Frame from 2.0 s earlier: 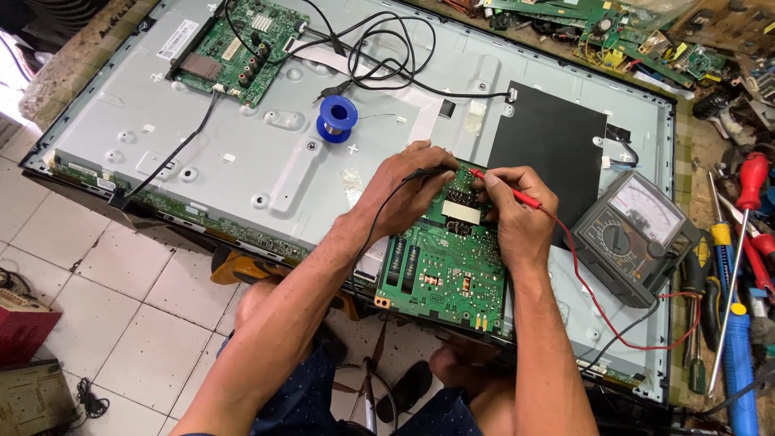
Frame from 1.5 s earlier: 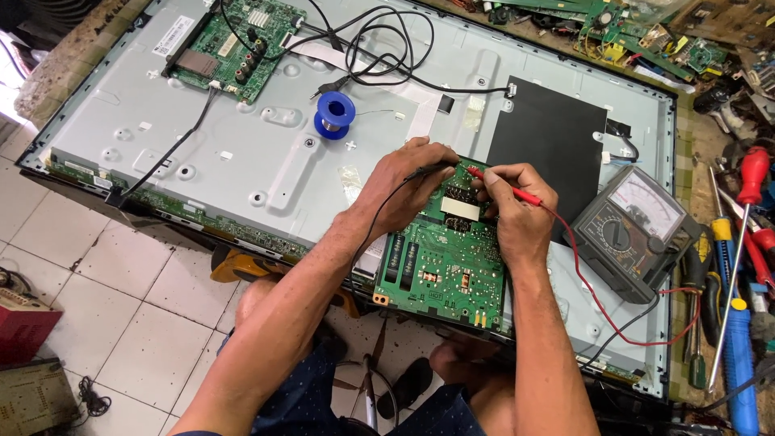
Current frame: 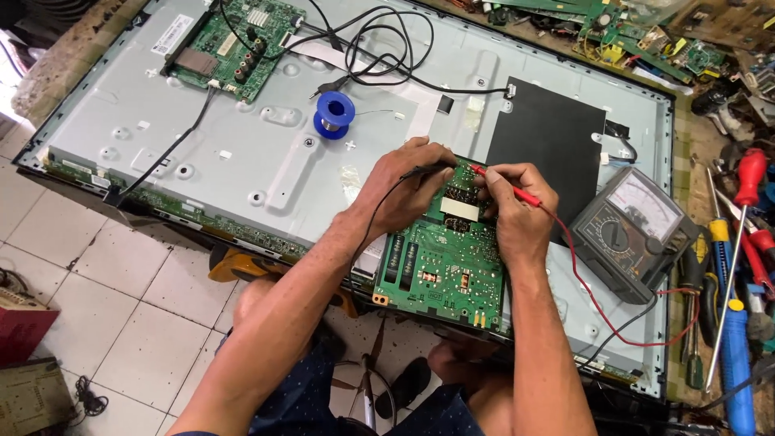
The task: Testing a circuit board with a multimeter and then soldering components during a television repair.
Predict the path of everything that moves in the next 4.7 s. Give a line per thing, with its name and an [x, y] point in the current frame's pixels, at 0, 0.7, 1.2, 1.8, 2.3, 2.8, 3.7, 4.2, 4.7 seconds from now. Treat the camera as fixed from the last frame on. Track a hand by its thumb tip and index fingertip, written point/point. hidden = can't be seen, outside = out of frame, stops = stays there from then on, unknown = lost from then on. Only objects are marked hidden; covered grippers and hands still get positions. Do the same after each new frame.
green power supply circuit board: [449, 246] [449, 246] [448, 243] [446, 240] [453, 215] stops
red multimeter probe: [513, 189] [509, 186] [525, 188] [541, 203] [541, 189] [630, 284] hidden hidden hidden
black multimeter probe: [425, 168] [425, 170] [426, 170] [414, 167] [414, 149] [382, 209] hidden hidden hidden
left hand: [449, 169]/[456, 165] [450, 170]/[456, 169] [449, 170]/[455, 164] [437, 158]/[446, 146] [447, 151]/[459, 140] [428, 186]/[449, 177] [316, 370]/[340, 368] [319, 383]/[336, 381] [332, 373]/[345, 378]
right hand: [488, 173]/[484, 173] [481, 174]/[482, 171] [503, 169]/[501, 166] [504, 197]/[522, 180] [514, 178]/[523, 165] [625, 267]/[563, 247] unknown

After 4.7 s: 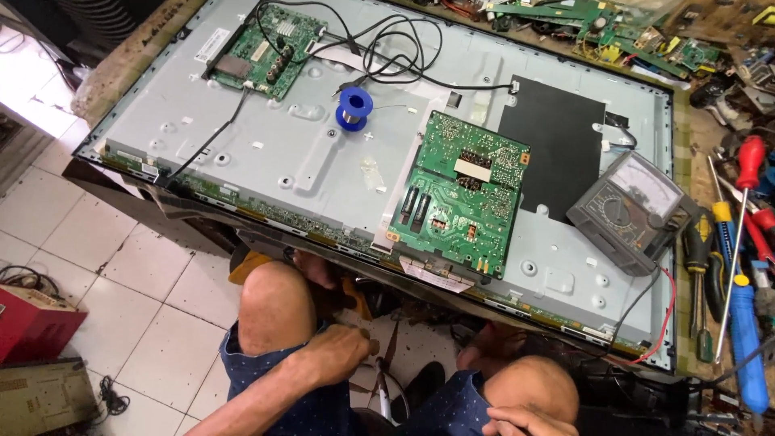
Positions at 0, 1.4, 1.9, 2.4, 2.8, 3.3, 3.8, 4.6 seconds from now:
blue spool of solder wire: [354, 108] [354, 108] [354, 108] [358, 104] [323, 91] [415, 307] [430, 305] [361, 235]
orange-handled soldering iron: hidden hidden hidden hidden [717, 320] [568, 296] [518, 293] [618, 288]
left hand: [351, 351]/[363, 356] [357, 356]/[363, 356] [320, 189]/[312, 170] [370, 123]/[356, 111] [344, 113]/[330, 106] [421, 330]/[427, 307] [437, 324]/[443, 293] [388, 246]/[382, 231]

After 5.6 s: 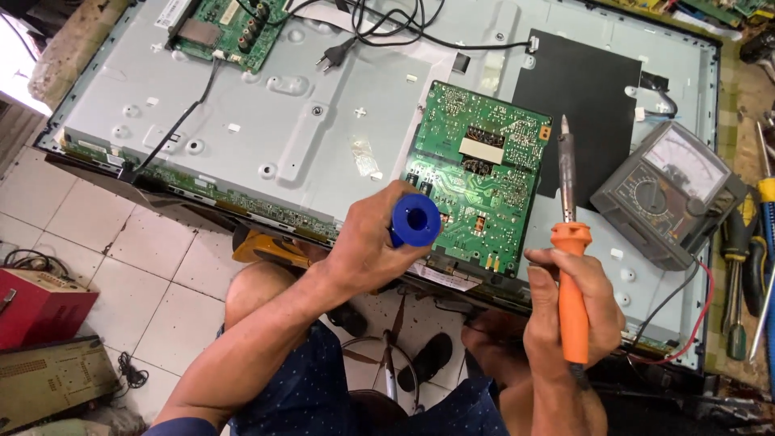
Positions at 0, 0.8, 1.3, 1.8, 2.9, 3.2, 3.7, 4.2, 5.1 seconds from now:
green power supply circuit board: [473, 177] [473, 177] [473, 177] [479, 182] [456, 180] [451, 186] [446, 192] stops
blue spool of solder wire: [414, 220] [435, 224] [438, 224] [423, 177] [396, 200] [405, 218] [415, 241] [415, 236] [413, 224]
orange-handled soldering iron: [570, 239] [651, 287] [636, 283] [581, 214] [557, 228] [558, 227] [592, 256] [620, 297] [645, 284]
left hand: [438, 234]/[425, 215] [453, 233]/[440, 211] [455, 234]/[443, 212] [449, 190]/[436, 153] [424, 209]/[414, 185] [435, 224]/[422, 190] [433, 255]/[428, 222] [432, 250]/[428, 218] [431, 241]/[425, 223]
right hand: [537, 268]/[556, 258] [692, 308]/[684, 298] [682, 296]/[660, 290] [509, 244]/[557, 219] [491, 254]/[531, 233] [487, 252]/[533, 233] [554, 281]/[586, 272] [667, 310]/[647, 307] [692, 290]/[679, 296]

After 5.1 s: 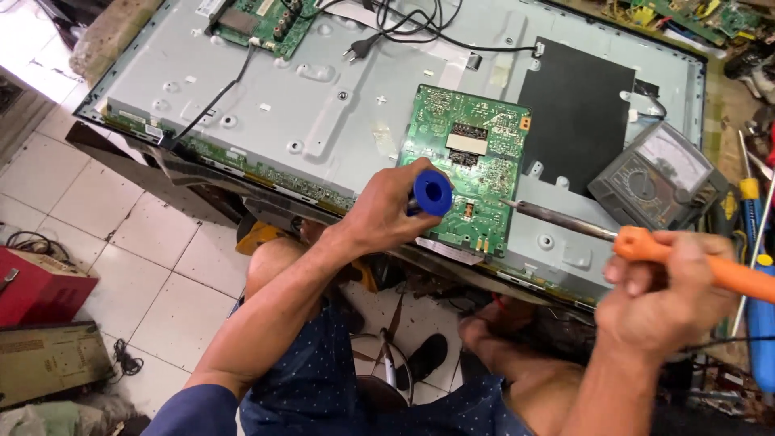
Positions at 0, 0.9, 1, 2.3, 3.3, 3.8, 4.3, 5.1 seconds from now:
orange-handled soldering iron: [634, 243] [591, 232] stops
right hand: [674, 246]/[664, 253] [626, 231]/[611, 239] [624, 229]/[610, 239] [624, 228]/[610, 240] [623, 228]/[607, 235] stops

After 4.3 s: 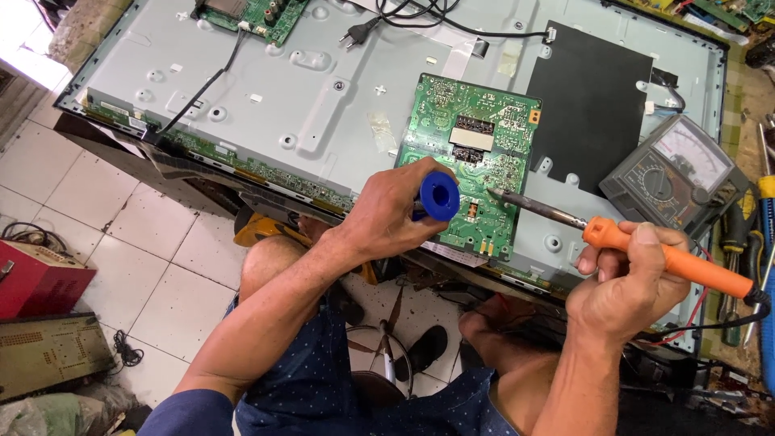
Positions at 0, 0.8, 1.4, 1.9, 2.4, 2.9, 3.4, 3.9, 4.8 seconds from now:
blue spool of solder wire: [438, 196] [439, 197] [429, 189] [422, 186] [423, 191] stops
orange-handled soldering iron: [602, 234] [603, 233] [633, 243] [607, 236] [584, 233] [575, 234] [589, 237] [575, 235] [589, 240]
left hand: [451, 216]/[450, 185] [453, 215]/[451, 184] [445, 207]/[441, 179] [437, 207]/[433, 178] [438, 211]/[431, 184] stops
right hand: [641, 235]/[624, 240] [638, 234]/[624, 238] [674, 250]/[655, 253] [648, 239]/[634, 249] [622, 234]/[608, 241] [608, 234]/[603, 243] [620, 240]/[612, 246] [608, 237]/[603, 246] [626, 242]/[616, 248]

